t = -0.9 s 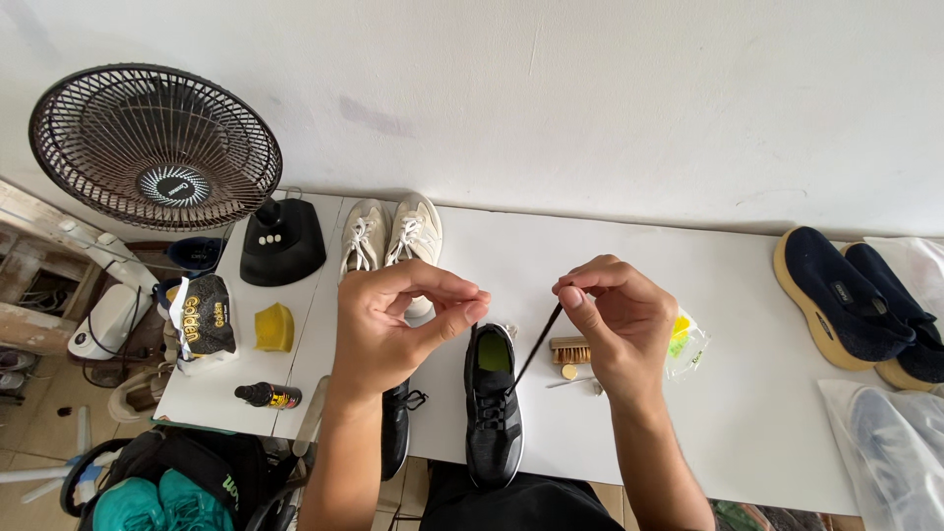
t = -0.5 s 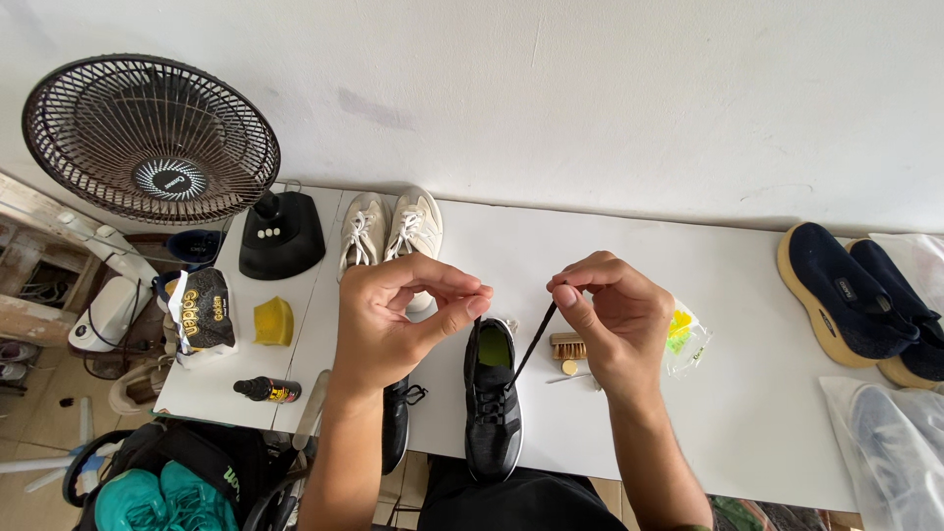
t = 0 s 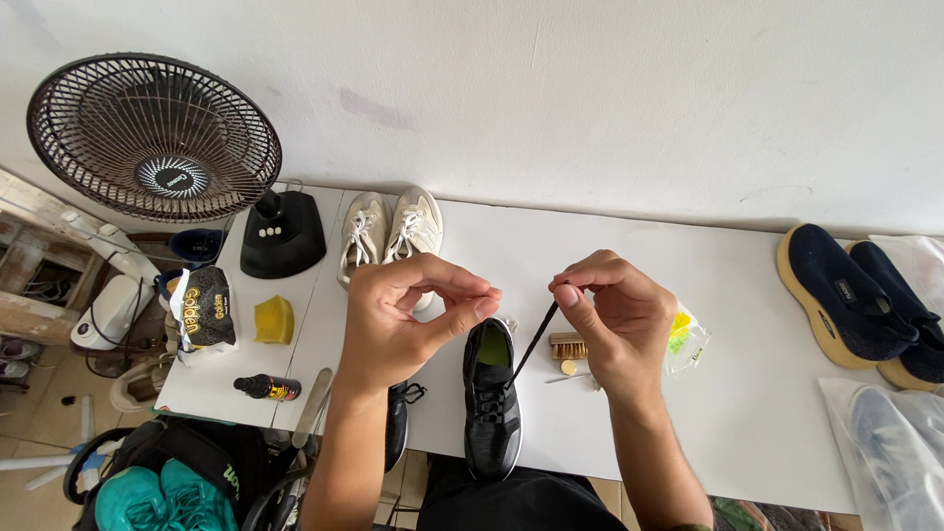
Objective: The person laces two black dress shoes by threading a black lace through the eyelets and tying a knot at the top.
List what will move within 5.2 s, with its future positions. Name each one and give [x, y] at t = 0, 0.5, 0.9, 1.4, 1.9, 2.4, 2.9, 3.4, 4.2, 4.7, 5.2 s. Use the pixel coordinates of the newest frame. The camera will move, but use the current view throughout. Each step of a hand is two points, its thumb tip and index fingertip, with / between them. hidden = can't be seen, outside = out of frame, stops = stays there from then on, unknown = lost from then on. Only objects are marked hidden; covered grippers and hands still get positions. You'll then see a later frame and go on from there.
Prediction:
black shoelace: [525, 357] [522, 386] [508, 384] [496, 385] [493, 383] [494, 405] [490, 384] [490, 391] [489, 384] stops
left hand: [498, 303]/[487, 288] [525, 312]/[512, 303] [512, 334]/[511, 315] [501, 348]/[506, 354] [479, 388]/[466, 383] [431, 394]/[437, 366] [436, 390]/[435, 391] [459, 392]/[460, 389] [422, 377]/[431, 377] [454, 375]/[461, 369] [505, 397]/[505, 344]
right hand: [557, 284]/[563, 282] [521, 335]/[515, 321] [514, 325]/[514, 321] [509, 339]/[508, 345] [515, 367]/[509, 373] [562, 404]/[573, 381] [538, 392]/[539, 390] [504, 399]/[510, 398] [532, 362]/[528, 378] [517, 365]/[519, 368] [488, 373]/[489, 377]

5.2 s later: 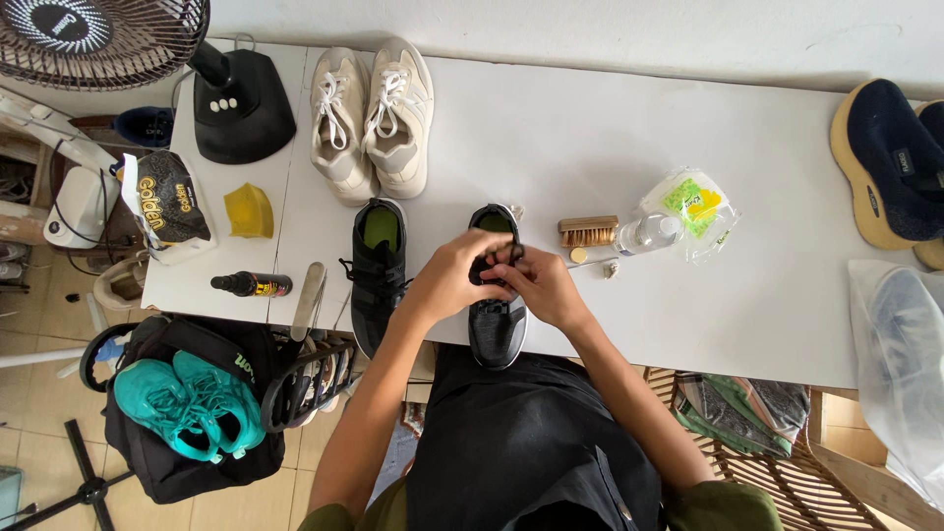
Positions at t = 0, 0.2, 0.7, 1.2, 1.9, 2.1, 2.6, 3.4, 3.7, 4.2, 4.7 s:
black shoe with green insole: [497, 302] [497, 302] [497, 302] [497, 302] [497, 302] [497, 302] [485, 270] [470, 257] [498, 220] [513, 192] [523, 90]
black shoe with green insole: [378, 276] [378, 276] [378, 276] [378, 276] [378, 276] [378, 276] [376, 271] [425, 260] [449, 231] [460, 189] [469, 110]
black shoelace: [499, 277] [498, 274] [498, 285] [497, 271] [495, 280] [497, 279] [486, 276] [475, 280] [501, 244] [513, 228] [525, 128]
left hand: [513, 292]/[513, 234] [503, 279]/[507, 254] [494, 275]/[499, 280] [492, 262]/[488, 256] [433, 268]/[424, 269] [427, 262]/[420, 265] [401, 293]/[341, 274] [426, 286]/[408, 252] [448, 263]/[435, 236] [454, 221]/[430, 199] [478, 182]/[437, 153]
right hand: [494, 266]/[495, 270] [492, 269]/[499, 258] [500, 264]/[514, 245] [490, 305]/[499, 262] [548, 291]/[556, 289] [555, 290]/[563, 289] [477, 298]/[519, 251] [462, 317]/[511, 260] [499, 273]/[540, 238] [484, 281]/[546, 249] [501, 209]/[550, 177]

